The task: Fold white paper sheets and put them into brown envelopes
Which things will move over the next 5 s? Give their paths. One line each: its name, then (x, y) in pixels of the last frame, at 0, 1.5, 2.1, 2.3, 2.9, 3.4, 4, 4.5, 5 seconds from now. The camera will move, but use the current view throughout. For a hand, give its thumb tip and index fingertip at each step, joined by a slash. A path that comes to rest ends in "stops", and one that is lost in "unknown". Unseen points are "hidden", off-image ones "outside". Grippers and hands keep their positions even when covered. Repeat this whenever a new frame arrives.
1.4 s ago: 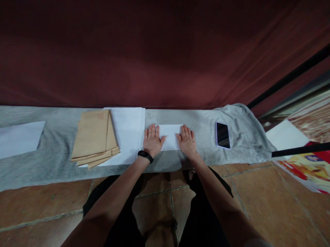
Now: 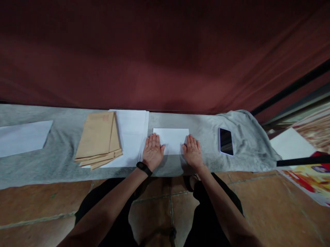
folded white paper sheet: (171, 141) (171, 141) (171, 141) (172, 141) (171, 141) (172, 139) (165, 147) (166, 142) (166, 143)
left hand: (164, 146)/(159, 136) (163, 141)/(156, 131) (174, 160)/(175, 148) (176, 162)/(176, 150) (170, 153)/(164, 140) (169, 148)/(164, 136) (166, 139)/(169, 134) (161, 156)/(167, 151) (159, 143)/(156, 148)
right hand: (184, 146)/(187, 136) (182, 141)/(189, 133) (173, 152)/(171, 142) (174, 149)/(173, 140) (185, 144)/(189, 135) (189, 140)/(189, 142) (175, 163)/(172, 163) (178, 154)/(177, 157) (178, 141)/(177, 144)

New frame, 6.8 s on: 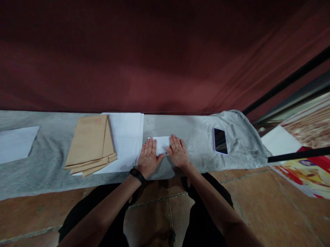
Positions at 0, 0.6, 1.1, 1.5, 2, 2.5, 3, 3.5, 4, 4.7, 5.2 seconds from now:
left hand: (163, 154)/(155, 141) (162, 155)/(162, 144) (167, 152)/(167, 141) (164, 155)/(165, 142) (161, 155)/(155, 142) (172, 154)/(178, 147) (177, 146)/(181, 140) (172, 146)/(174, 137) (168, 150)/(162, 137) (175, 162)/(178, 152) (178, 166)/(179, 153)
right hand: (168, 148)/(170, 138) (174, 139)/(174, 137) (176, 134)/(175, 132) (165, 153)/(167, 142) (174, 152)/(177, 141) (173, 161)/(171, 151) (175, 163)/(171, 155) (176, 153)/(173, 146) (174, 145)/(176, 136) (181, 143)/(175, 138) (177, 144)/(176, 137)

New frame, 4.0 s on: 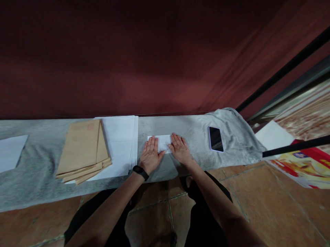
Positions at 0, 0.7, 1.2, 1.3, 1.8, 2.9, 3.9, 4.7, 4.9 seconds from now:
left hand: (164, 151)/(157, 139) (171, 163)/(174, 153) (175, 167)/(175, 154) (174, 167)/(176, 154) (155, 155)/(162, 149) (158, 145)/(157, 135) (164, 152)/(161, 140) (166, 155)/(161, 143) (168, 161)/(165, 148)
right hand: (170, 146)/(171, 137) (176, 144)/(171, 139) (173, 145)/(171, 138) (173, 144)/(172, 137) (167, 155)/(165, 144) (180, 142)/(180, 142) (165, 149)/(167, 139) (172, 148)/(174, 138) (170, 147)/(171, 138)

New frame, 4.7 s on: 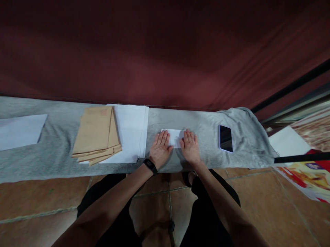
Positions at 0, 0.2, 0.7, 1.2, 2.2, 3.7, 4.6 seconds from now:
left hand: (173, 148)/(170, 136) (175, 154)/(174, 141) (174, 158)/(171, 144) (172, 146)/(169, 134) (171, 143)/(170, 132) (168, 146)/(166, 135) (169, 145)/(165, 133)
right hand: (180, 142)/(183, 132) (179, 141)/(180, 132) (174, 143)/(175, 133) (176, 142)/(181, 132) (174, 143)/(177, 132) (184, 142)/(187, 133) (179, 140)/(185, 132)

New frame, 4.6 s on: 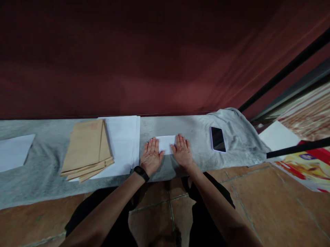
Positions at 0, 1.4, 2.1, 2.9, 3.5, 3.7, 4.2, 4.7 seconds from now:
left hand: (163, 152)/(158, 141) (164, 148)/(159, 137) (165, 151)/(164, 140) (162, 148)/(159, 138) (165, 149)/(160, 137) (162, 149)/(157, 138) (163, 150)/(163, 141) (160, 156)/(164, 147)
right hand: (172, 146)/(178, 137) (177, 145)/(180, 136) (169, 151)/(169, 141) (176, 150)/(176, 140) (175, 144)/(176, 135) (177, 145)/(178, 136) (175, 149)/(175, 138) (173, 155)/(172, 143)

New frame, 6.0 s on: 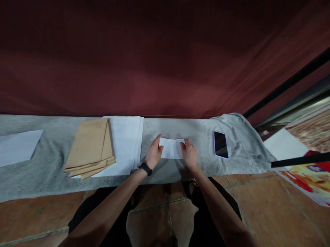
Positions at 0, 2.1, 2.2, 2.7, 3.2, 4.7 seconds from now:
folded white paper sheet: (172, 148) (174, 150) (174, 150) (174, 150) (174, 150) (172, 139)
stack of brown envelopes: (90, 148) (93, 148) (93, 148) (83, 152) hidden (82, 152)
stack of white paper sheets: (123, 145) (119, 146) (117, 146) (110, 149) stops
left hand: (161, 146)/(160, 135) (86, 144)/(78, 149) (87, 144)/(79, 149) (67, 151)/(66, 152) unknown

